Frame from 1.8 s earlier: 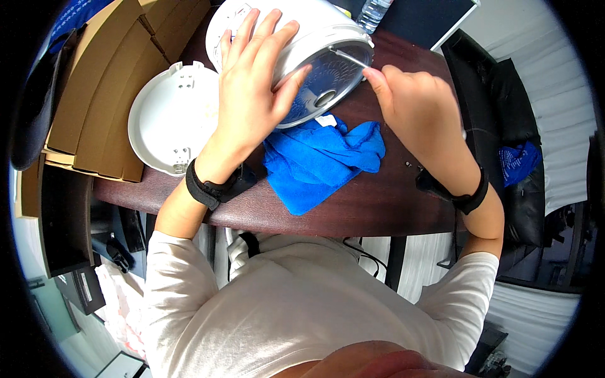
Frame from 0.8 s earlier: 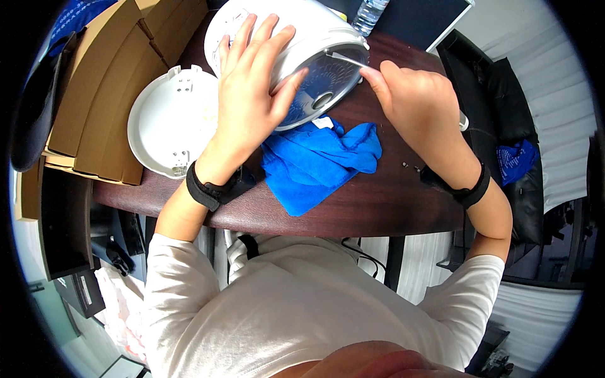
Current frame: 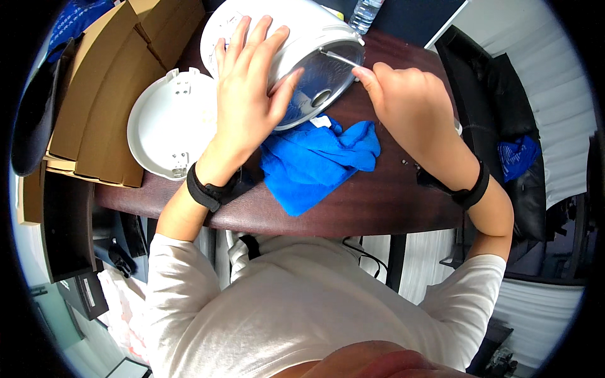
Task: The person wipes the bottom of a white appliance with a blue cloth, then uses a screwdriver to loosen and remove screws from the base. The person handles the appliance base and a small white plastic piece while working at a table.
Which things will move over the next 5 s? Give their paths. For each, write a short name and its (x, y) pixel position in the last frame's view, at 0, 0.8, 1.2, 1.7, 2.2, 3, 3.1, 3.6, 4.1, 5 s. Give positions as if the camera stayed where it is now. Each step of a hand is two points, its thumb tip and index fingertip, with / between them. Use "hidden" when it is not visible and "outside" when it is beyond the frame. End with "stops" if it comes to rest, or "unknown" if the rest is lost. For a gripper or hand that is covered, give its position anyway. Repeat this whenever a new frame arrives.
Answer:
gray-handled screwdriver: (382, 80) (364, 118) (388, 91) (384, 84) (381, 82) (390, 71) (391, 66) (385, 76) (387, 81) (369, 103)
right hand: (354, 77)/(384, 91) (346, 74)/(371, 117) (360, 80)/(368, 94) (353, 77)/(380, 90) (350, 77)/(376, 87) (361, 67)/(390, 80) (358, 64)/(387, 76) (356, 72)/(384, 87) (355, 71)/(383, 87) (345, 64)/(373, 101)

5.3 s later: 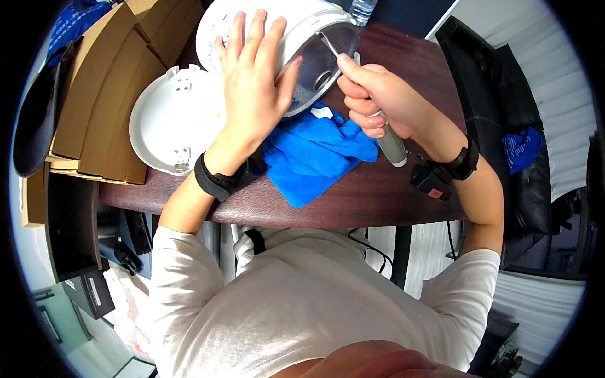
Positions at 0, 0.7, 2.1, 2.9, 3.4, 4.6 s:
gray-handled screwdriver: (362, 97) (364, 101) (366, 88) (368, 68) (370, 67) (354, 70)
right hand: (340, 55)/(369, 93) (343, 54)/(370, 94) (335, 53)/(372, 88) (339, 52)/(363, 82) (342, 51)/(365, 83) (322, 53)/(348, 81)

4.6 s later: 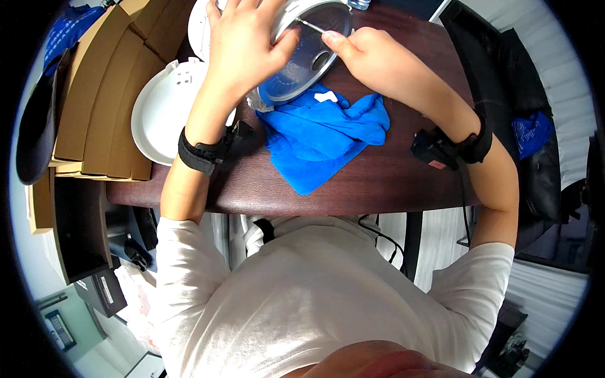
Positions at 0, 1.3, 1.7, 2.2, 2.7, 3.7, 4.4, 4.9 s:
white rice cooker: (273, 36) (285, 27) (319, 19) (333, 25) (334, 27) (329, 28) stops
gray-handled screwdriver: (355, 52) (406, 69) (437, 68) (425, 73) (411, 62) (414, 64) (423, 61) (401, 87)
left hand: (289, 33)/outside (285, 53)/outside (325, 45)/outside (344, 37)/outside (356, 33)/outside stops
right hand: (320, 36)/(350, 63) (379, 40)/(402, 77) (415, 39)/(432, 80) (397, 55)/(415, 78) (388, 50)/(414, 73) (388, 49)/(416, 77) (392, 47)/(423, 71) (385, 56)/(403, 103)

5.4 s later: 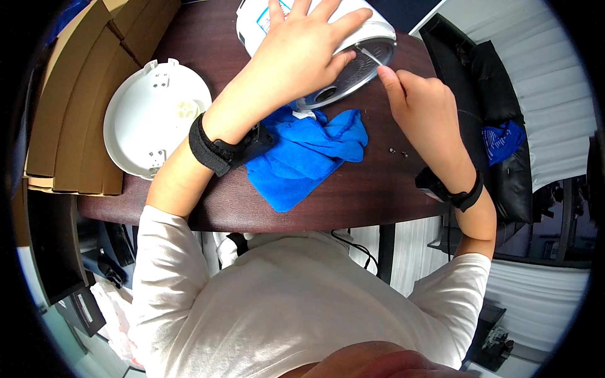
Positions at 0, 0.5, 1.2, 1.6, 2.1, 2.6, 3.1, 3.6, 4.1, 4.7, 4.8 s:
gray-handled screwdriver: (403, 89) (385, 110) (399, 93) (384, 115) (399, 93) (403, 90) (380, 115) (399, 97) (399, 94) stops
right hand: (380, 71)/(400, 96) (375, 68)/(394, 118) (377, 71)/(393, 100) (375, 68)/(393, 119) (377, 75)/(396, 99) (379, 73)/(400, 98) (373, 66)/(389, 116) (378, 73)/(388, 109) (378, 73)/(395, 101) stops

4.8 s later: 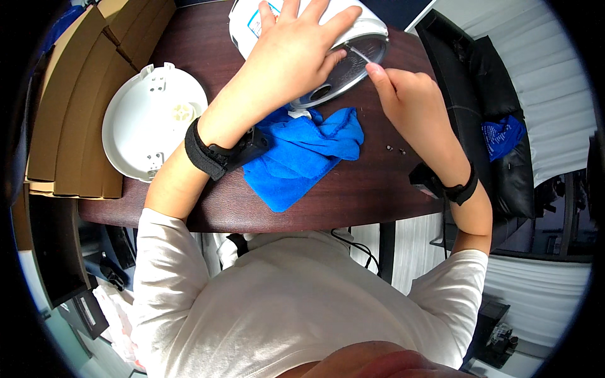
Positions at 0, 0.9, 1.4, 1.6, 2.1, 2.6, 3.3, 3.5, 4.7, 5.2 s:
gray-handled screwdriver: (391, 87) (393, 92) (391, 86) (389, 88) (366, 115) (390, 92) (370, 109) (393, 94) (383, 114) (382, 119)
left hand: (338, 47)/(354, 8) (337, 46)/(358, 8) (340, 45)/(366, 11) stops
right hand: (368, 69)/(389, 96) (371, 72)/(386, 102) (369, 68)/(388, 95) (367, 70)/(386, 97) (359, 67)/(373, 114) (370, 71)/(384, 99) (358, 68)/(376, 115) (372, 73)/(385, 99) (382, 74)/(391, 125) (380, 83)/(387, 129)

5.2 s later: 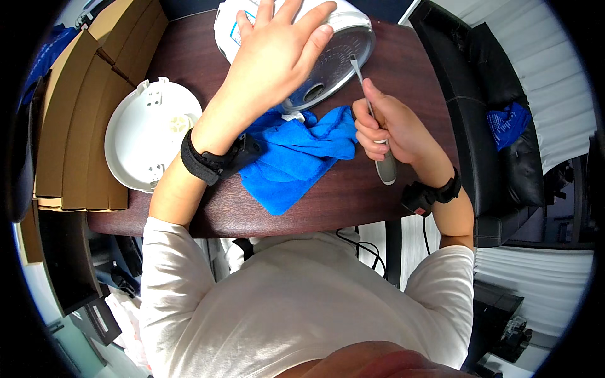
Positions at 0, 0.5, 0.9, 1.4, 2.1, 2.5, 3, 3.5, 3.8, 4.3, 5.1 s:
gray-handled screwdriver: (372, 115) (369, 117) (368, 117) (378, 102) (375, 89) (372, 84) (376, 79) (375, 82) (372, 81) (356, 102) (378, 81)
right hand: (367, 79)/(379, 126) (366, 79)/(374, 127) (361, 82)/(372, 127) (368, 69)/(375, 114) (359, 65)/(370, 102) (350, 65)/(369, 93) (352, 62)/(373, 91) (354, 65)/(373, 88) (349, 63)/(369, 92) (349, 67)/(363, 115) (350, 64)/(374, 90)

